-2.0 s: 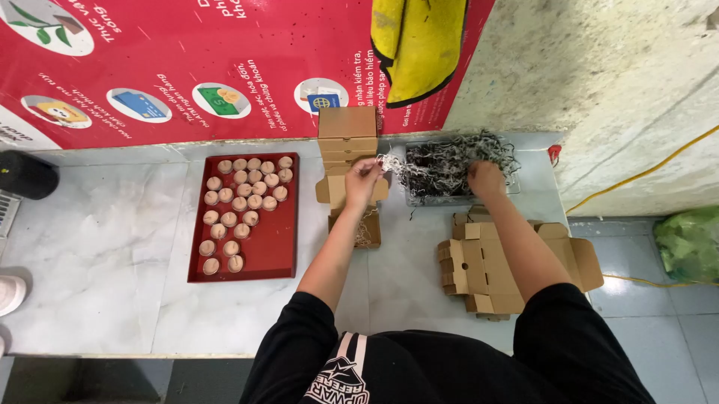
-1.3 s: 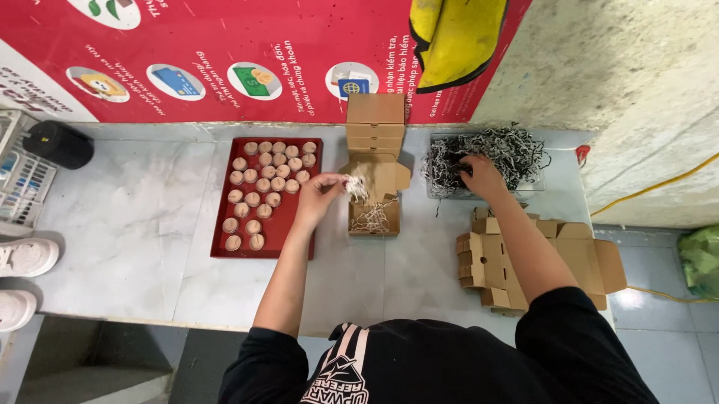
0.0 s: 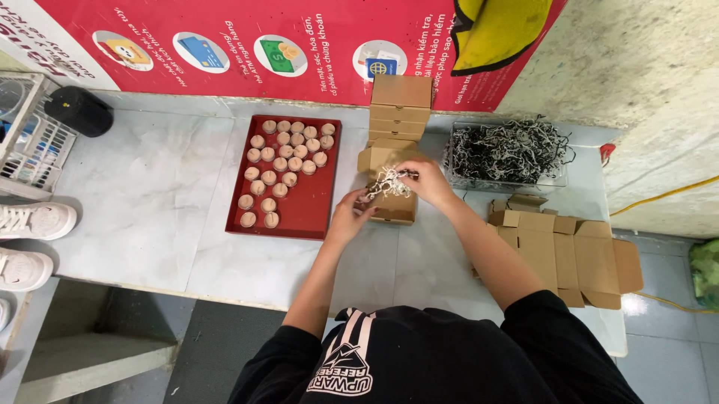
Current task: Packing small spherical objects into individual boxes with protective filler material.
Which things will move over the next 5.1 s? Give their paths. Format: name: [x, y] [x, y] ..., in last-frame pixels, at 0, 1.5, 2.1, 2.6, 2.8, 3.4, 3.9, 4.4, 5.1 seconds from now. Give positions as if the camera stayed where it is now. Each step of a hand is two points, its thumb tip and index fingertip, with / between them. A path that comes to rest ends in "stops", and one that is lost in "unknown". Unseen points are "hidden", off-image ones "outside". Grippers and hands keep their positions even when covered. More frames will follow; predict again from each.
clump of white shredded paper: [389, 182] [389, 198] [395, 205] [378, 199] [387, 207] stops
pile of black and white shredded paper: [508, 154] [509, 150] [497, 150] [487, 146] [483, 146] [477, 150] [484, 147] stops
small clear plastic bag: hidden hidden hidden hidden hidden [529, 158] [551, 128] [429, 185] [377, 202]
left hand: [374, 209]/[367, 191] [413, 224]/[407, 208] [369, 205]/[378, 198] [424, 203]/[420, 187] [498, 187]/[502, 164] [480, 175]/[473, 174] [490, 169]/[488, 160] [413, 150]/[436, 162] [366, 198]/[369, 194]
right hand: [400, 178]/[397, 169] [518, 149]/[531, 135] [474, 171]/[487, 151] [468, 180]/[462, 165] [467, 188]/[464, 172] [515, 170]/[530, 170] [556, 137]/[557, 133] [444, 186]/[444, 187] [382, 214]/[388, 193]

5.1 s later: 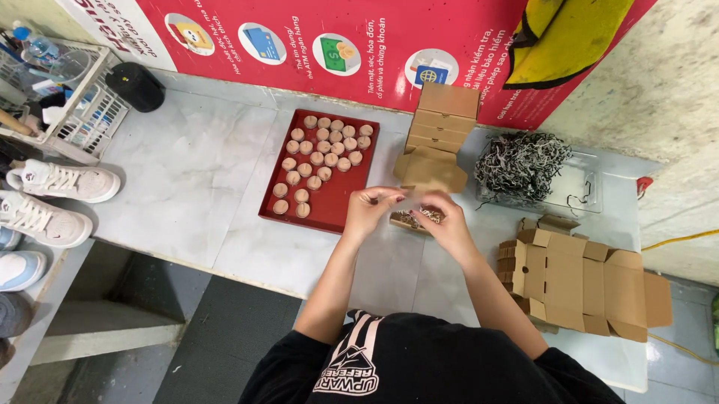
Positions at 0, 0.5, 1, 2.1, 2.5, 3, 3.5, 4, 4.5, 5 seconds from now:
small clear plastic bag: [409, 203] [401, 213] [394, 219] [331, 206] [325, 213] [329, 212] [338, 199] [415, 196] [432, 219] [436, 193]
small round beige candle: [355, 158] [355, 158] [355, 158] [355, 158] [355, 158] [349, 157] [364, 155] [414, 190] [428, 196] [439, 202]
left hand: [399, 197]/[402, 195] [386, 211]/[393, 209] [394, 226]/[395, 221] [321, 207]/[317, 207] [314, 218]/[311, 219] [322, 213]/[318, 214] [340, 206]/[337, 203] [415, 217]/[417, 210] [431, 217]/[433, 211] [416, 193]/[416, 189]
right hand: [412, 216]/[421, 195] [417, 222]/[410, 222] [403, 233]/[411, 217] [359, 176]/[361, 159] [349, 167]/[355, 152] [350, 167]/[351, 150] [364, 168]/[365, 147] [427, 199]/[416, 181] [442, 207]/[436, 202] [458, 219]/[450, 212]

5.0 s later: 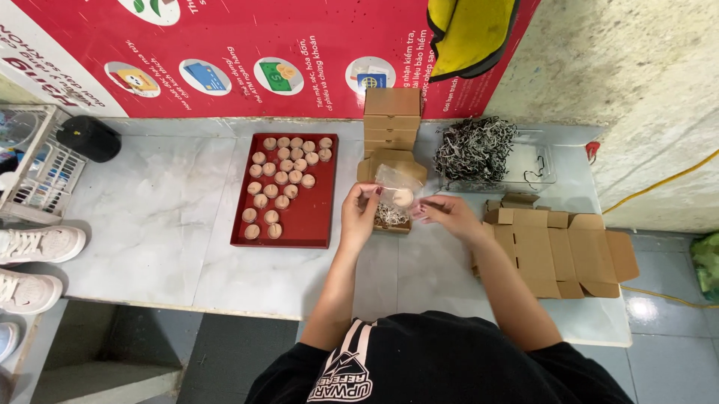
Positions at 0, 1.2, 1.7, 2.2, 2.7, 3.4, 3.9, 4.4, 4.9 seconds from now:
small brown cardboard box: [391, 206] [387, 204] [389, 210] [397, 200] [407, 202] [399, 204] [400, 204] [390, 203] [386, 200]
clump of white shredded paper: [390, 214] [390, 214] [388, 211] [398, 198] [400, 206] hidden hidden hidden hidden
small clear plastic bag: [398, 190] [387, 211] [390, 215] [399, 211] [404, 213] [397, 209] hidden hidden hidden
small round beige candle: [402, 198] [387, 214] [390, 216] [404, 210] [408, 215] hidden hidden hidden hidden
left hand: [378, 192]/[378, 188] [366, 218]/[355, 203] [363, 216]/[361, 200] [397, 245]/[367, 183] [400, 240]/[370, 189] [387, 220]/[362, 187] [388, 223]/[367, 188] [369, 210]/[358, 187] [376, 210]/[360, 195]
right hand: [423, 210]/[416, 205] [403, 217]/[413, 207] [415, 210]/[413, 200] [423, 197]/[427, 185] [437, 187]/[436, 185] [439, 199]/[432, 186] [434, 206]/[434, 191] [420, 209]/[418, 195] [400, 216]/[412, 193]

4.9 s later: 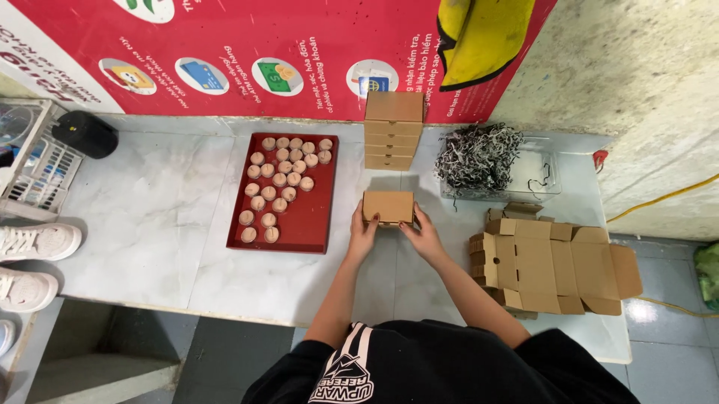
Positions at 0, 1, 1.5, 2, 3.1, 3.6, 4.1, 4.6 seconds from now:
small brown cardboard box: [388, 208] [393, 184] [432, 186] [435, 164] [438, 155] stops
small brown cardboard box: [557, 267] [557, 267] [557, 267] [557, 267] [563, 268] [493, 155] [400, 189] [391, 221]
left hand: [377, 216]/[361, 200] [383, 197]/[369, 179] [412, 205]/[407, 182] [414, 195]/[406, 179] [485, 270]/[491, 261] [421, 216]/[458, 197] [383, 233]/[378, 209] [359, 241]/[360, 226]
right hand: [401, 223]/[414, 200] [424, 184]/[443, 167] [435, 196]/[458, 176] [435, 182]/[444, 162] [507, 243]/[507, 245] [471, 251]/[470, 243] [444, 227]/[467, 202] [418, 242]/[419, 226]

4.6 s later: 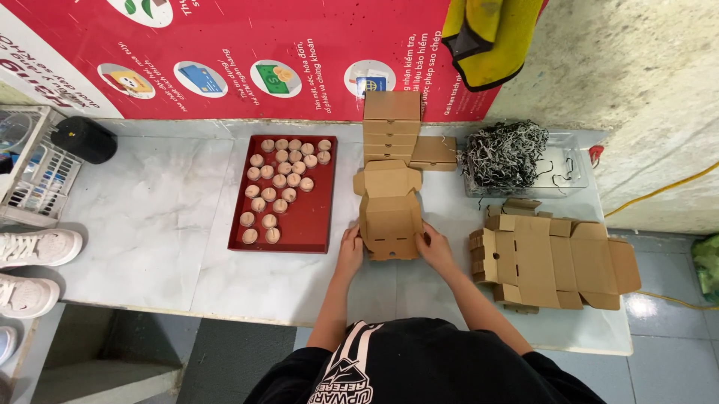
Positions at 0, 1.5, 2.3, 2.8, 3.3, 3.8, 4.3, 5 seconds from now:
pile of black and white shredded paper: [504, 154] [504, 154] [504, 154] [509, 153] [515, 152] [527, 145] [524, 145] [537, 141]
left hand: [358, 237]/[359, 222] [371, 239]/[364, 204] [378, 243]/[373, 222] [455, 228]/[461, 209] [481, 189]/[488, 167] [484, 190]/[486, 178] [485, 184]/[485, 173] [502, 159]/[490, 127]
right hand: [417, 236]/[418, 221] [406, 220]/[413, 201] [419, 220]/[421, 203] [510, 161]/[511, 151] [519, 149]/[530, 137] [504, 158]/[517, 148] [497, 159]/[500, 153] [527, 135]/[531, 126]

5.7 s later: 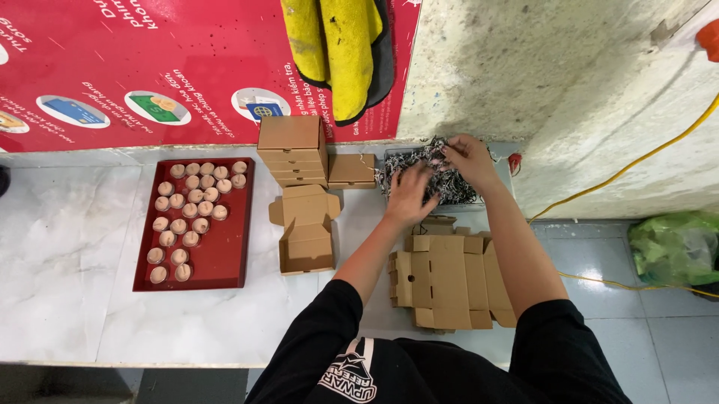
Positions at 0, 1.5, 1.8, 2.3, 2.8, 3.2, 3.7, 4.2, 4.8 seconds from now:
clump of black and white shredded paper: hidden hidden hidden [443, 165] [429, 144] [343, 218] [302, 254] [313, 251] [306, 250]
left hand: [435, 189]/[427, 164] [316, 247]/[314, 229] [386, 223]/[389, 205] [422, 192]/[419, 186] [418, 199]/[414, 181] [344, 240]/[322, 190] [286, 253]/[290, 239] [330, 269]/[329, 262] [322, 263]/[315, 250]
right hand: [445, 149]/[442, 147] [403, 187]/[405, 182] [425, 194]/[429, 191] [441, 165]/[443, 160] [449, 144]/[447, 144] [354, 213]/[350, 209] [317, 245]/[314, 239] [345, 232]/[339, 226] [324, 247]/[320, 243]

